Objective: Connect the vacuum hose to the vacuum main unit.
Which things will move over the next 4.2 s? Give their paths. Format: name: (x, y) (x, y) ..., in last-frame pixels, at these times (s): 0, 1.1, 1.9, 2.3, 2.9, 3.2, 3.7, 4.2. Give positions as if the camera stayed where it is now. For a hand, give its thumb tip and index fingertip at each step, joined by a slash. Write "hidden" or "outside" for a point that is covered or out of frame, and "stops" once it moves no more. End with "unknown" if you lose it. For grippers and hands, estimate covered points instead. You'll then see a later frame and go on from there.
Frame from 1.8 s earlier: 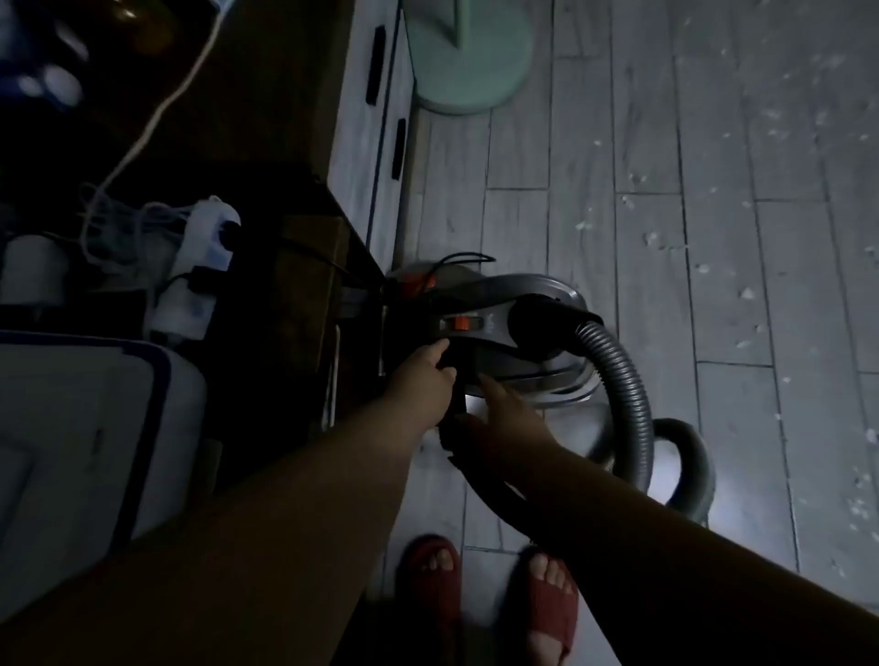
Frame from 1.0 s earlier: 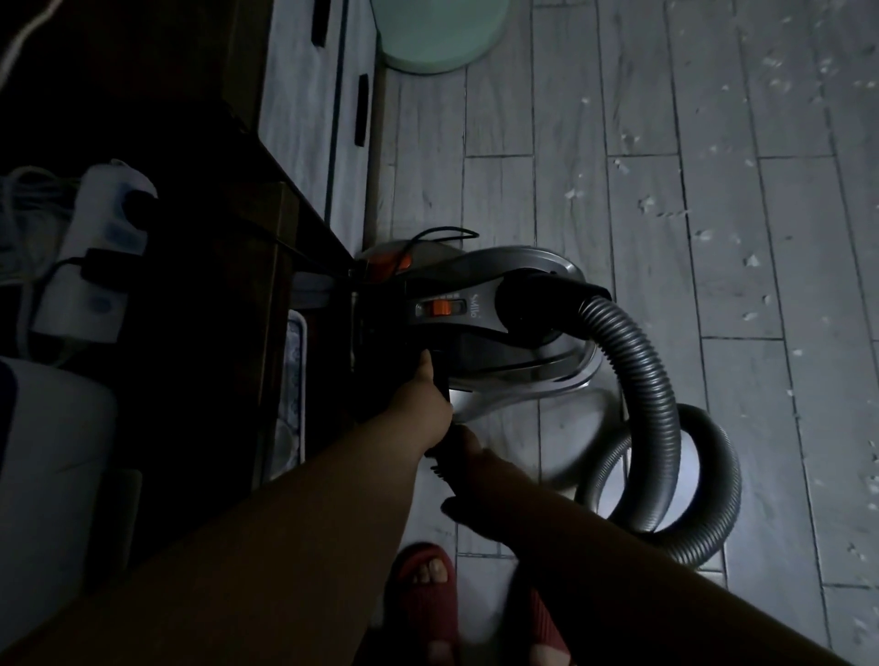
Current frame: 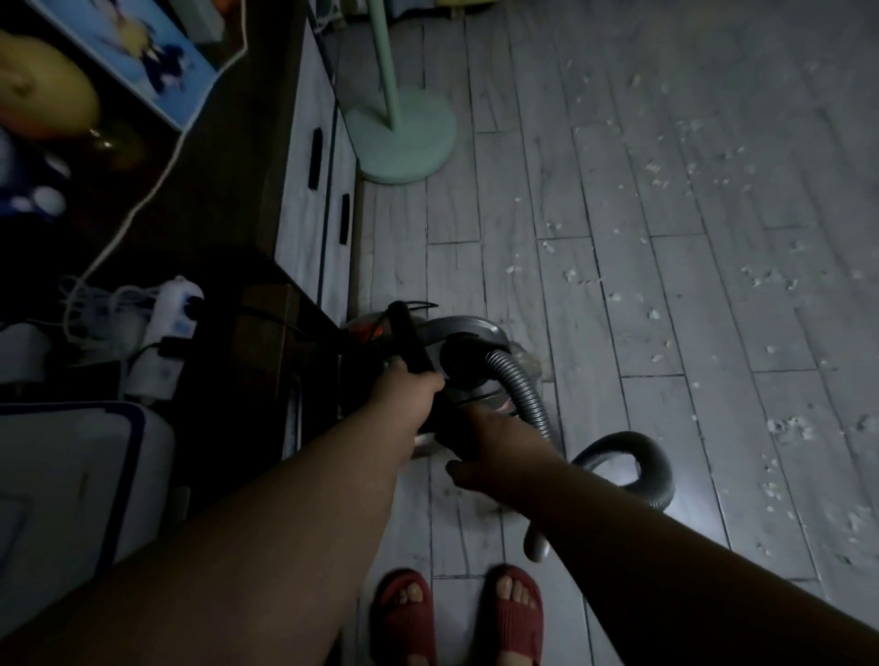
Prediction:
grey and orange canister vacuum cleaner: (446, 350) (454, 378) (462, 414) (482, 448) (511, 484) (508, 470) stops
grey ribbed vacuum hose with black nozzle: (460, 433) (524, 367) (533, 429) (577, 503) (592, 476) (584, 450) (569, 430) (564, 422)
left hand: (442, 376)/(424, 357) (445, 372)/(446, 320) (452, 403)/(457, 381) (500, 439)/(496, 437) (533, 488)/(548, 451) (523, 426)/(502, 389) (526, 412)/(497, 375) (527, 416)/(501, 372)
right hand: (447, 465)/(455, 410) (506, 367)/(528, 353) (523, 448)/(536, 425) (550, 527)/(569, 501) (566, 483)/(584, 473) (558, 456)/(578, 447) (545, 432)/(562, 427) (542, 425)/(559, 422)

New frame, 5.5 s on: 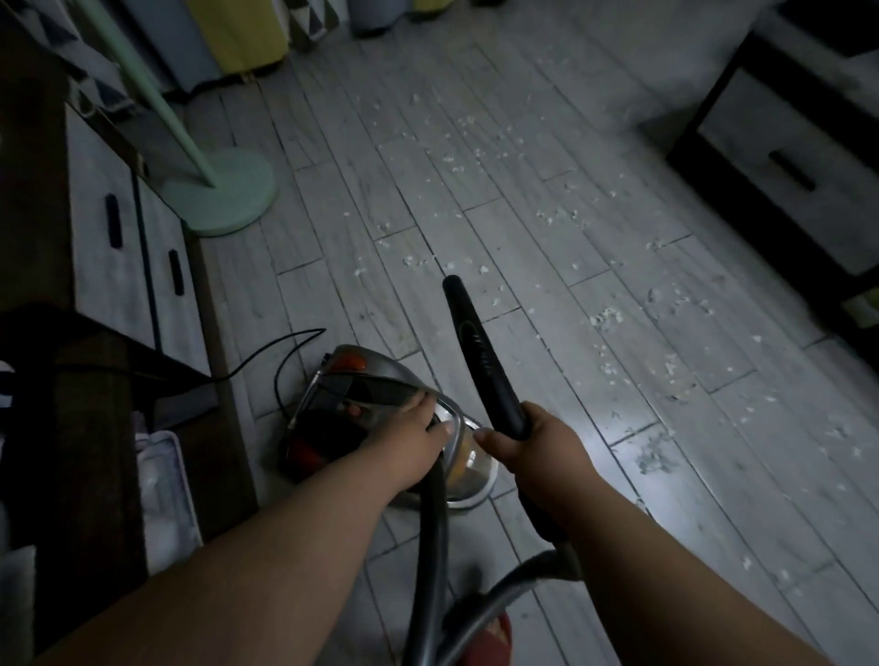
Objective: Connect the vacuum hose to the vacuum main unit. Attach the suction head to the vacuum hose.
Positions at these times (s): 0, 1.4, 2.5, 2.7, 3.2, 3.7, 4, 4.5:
grey ribbed vacuum hose with black nozzle: (519, 439) outside outside outside outside outside outside outside
left hand: (453, 417)/(432, 388) outside outside outside outside outside outside outside
right hand: (474, 429)/(493, 424) outside outside outside outside outside outside outside

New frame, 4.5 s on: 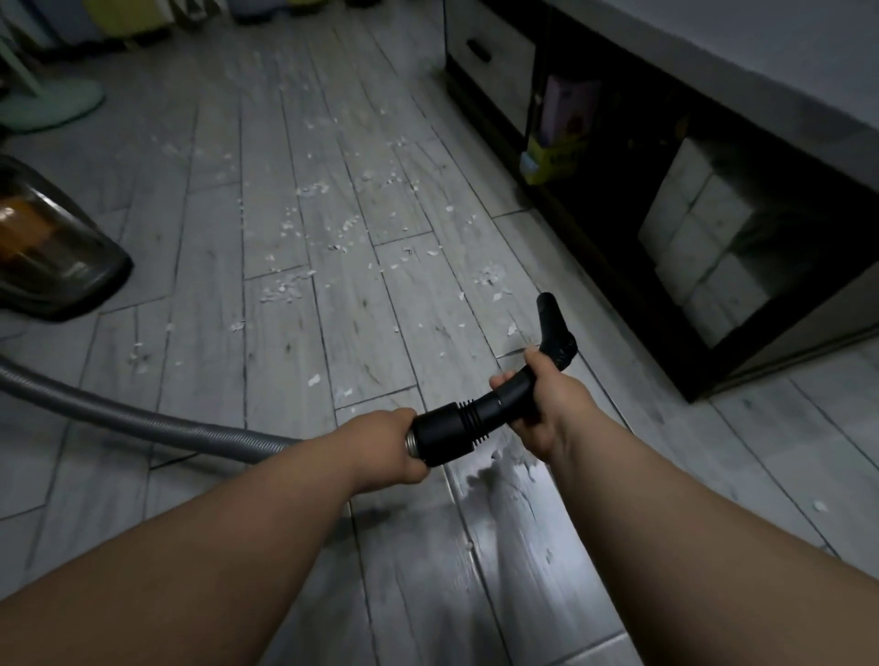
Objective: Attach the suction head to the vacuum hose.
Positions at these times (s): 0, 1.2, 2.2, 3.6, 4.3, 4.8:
grey ribbed vacuum hose with black nozzle: (448, 433) outside outside outside outside outside
left hand: (426, 468)/(419, 437) outside outside outside outside outside
right hand: (520, 349)/(510, 368) (466, 647)/(450, 663) outside outside outside outside

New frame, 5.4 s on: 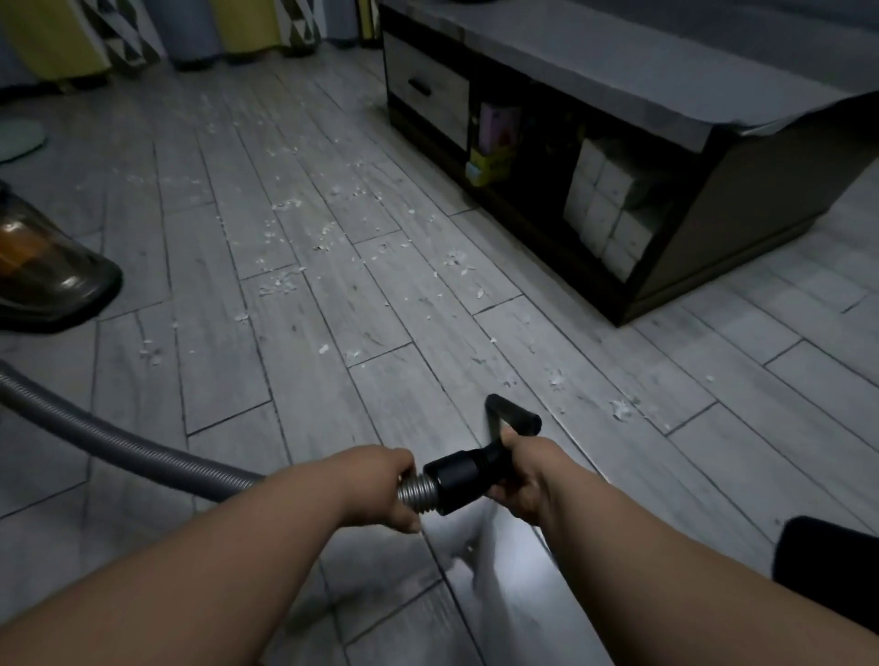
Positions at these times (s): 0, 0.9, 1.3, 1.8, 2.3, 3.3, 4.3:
grey ribbed vacuum hose with black nozzle: (460, 481) (532, 467) (548, 461) (536, 438) (540, 449) (609, 454) (620, 436)
left hand: (420, 524)/(411, 476) (444, 495)/(438, 467) (469, 480)/(461, 455) (466, 466)/(455, 443) (470, 480)/(459, 455) (537, 465)/(525, 442) (584, 444)/(616, 390)
right hand: (493, 433)/(491, 450) (561, 439)/(558, 442) (577, 435)/(587, 437) (570, 405)/(580, 404) (579, 412)/(582, 414) (647, 431)/(656, 431) (669, 416)/(669, 418)

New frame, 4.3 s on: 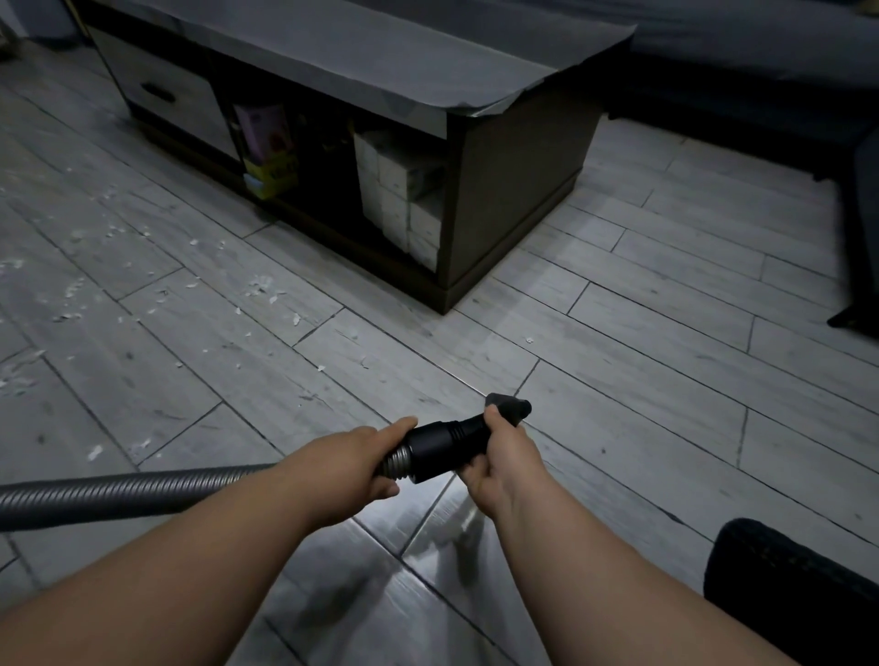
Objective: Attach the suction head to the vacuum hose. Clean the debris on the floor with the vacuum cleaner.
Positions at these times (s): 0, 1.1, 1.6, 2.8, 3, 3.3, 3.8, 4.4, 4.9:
grey ribbed vacuum hose with black nozzle: (439, 449) (415, 376) (421, 362) (372, 400) (354, 421) (323, 466) (262, 544) (148, 651) outside
left hand: (402, 477)/(420, 406) (387, 391)/(393, 369) (394, 375)/(401, 356) (353, 430)/(345, 407) (335, 455)/(327, 433) (297, 513)/(291, 487) outside/(176, 610) outside outside
right hand: (480, 409)/(486, 407) (466, 350)/(483, 360) (469, 338)/(487, 346) (399, 353)/(395, 356) (376, 365)/(371, 378) (343, 401)/(342, 418) (290, 463)/(296, 482) (166, 571)/(210, 538) (134, 608)/(186, 575)

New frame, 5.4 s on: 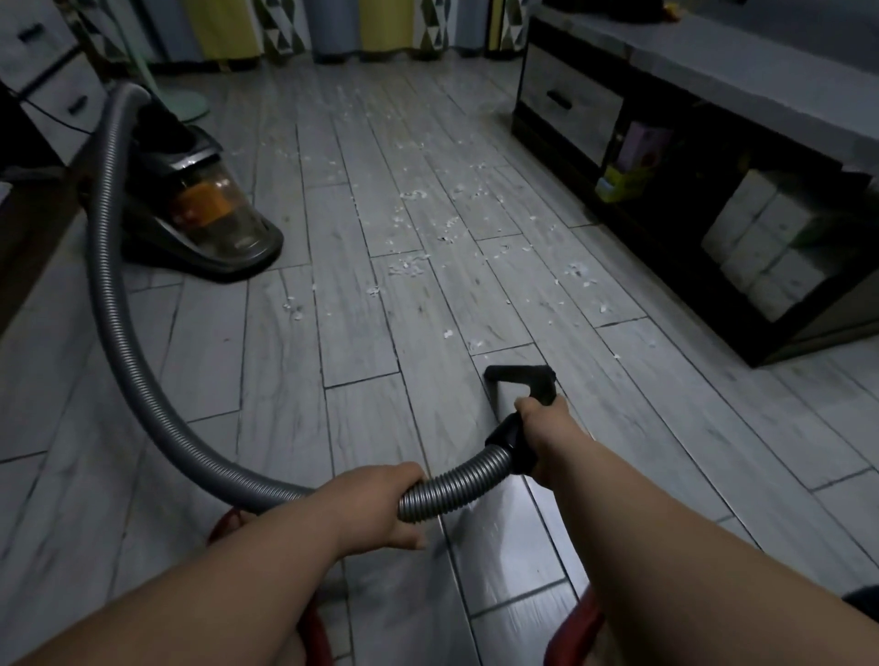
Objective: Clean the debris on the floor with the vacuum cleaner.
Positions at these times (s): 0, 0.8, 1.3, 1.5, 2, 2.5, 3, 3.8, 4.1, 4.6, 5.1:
grey ribbed vacuum hose with black nozzle: (508, 446) (462, 423) (412, 416) (415, 431) (424, 504) (394, 505) (388, 417) (387, 319) (378, 305) (415, 321) (430, 341)
left hand: (429, 540)/(422, 493) (390, 516)/(375, 491) (334, 512)/(314, 490) (334, 537)/(318, 512) (325, 634)/(303, 592) (291, 628)/(260, 608) (316, 515)/(289, 499) (380, 336)/(375, 321) (372, 327)/(368, 316) (408, 347)/(408, 331) (420, 367)/(419, 354)
right hand: (521, 404)/(538, 396) (468, 380)/(487, 366) (417, 377)/(432, 367) (419, 388)/(438, 375) (427, 448)/(458, 433) (400, 449)/(439, 433) (392, 374)/(425, 364) (385, 285)/(408, 282) (374, 273)/(396, 269) (418, 290)/(443, 283) (431, 306)/(451, 305)

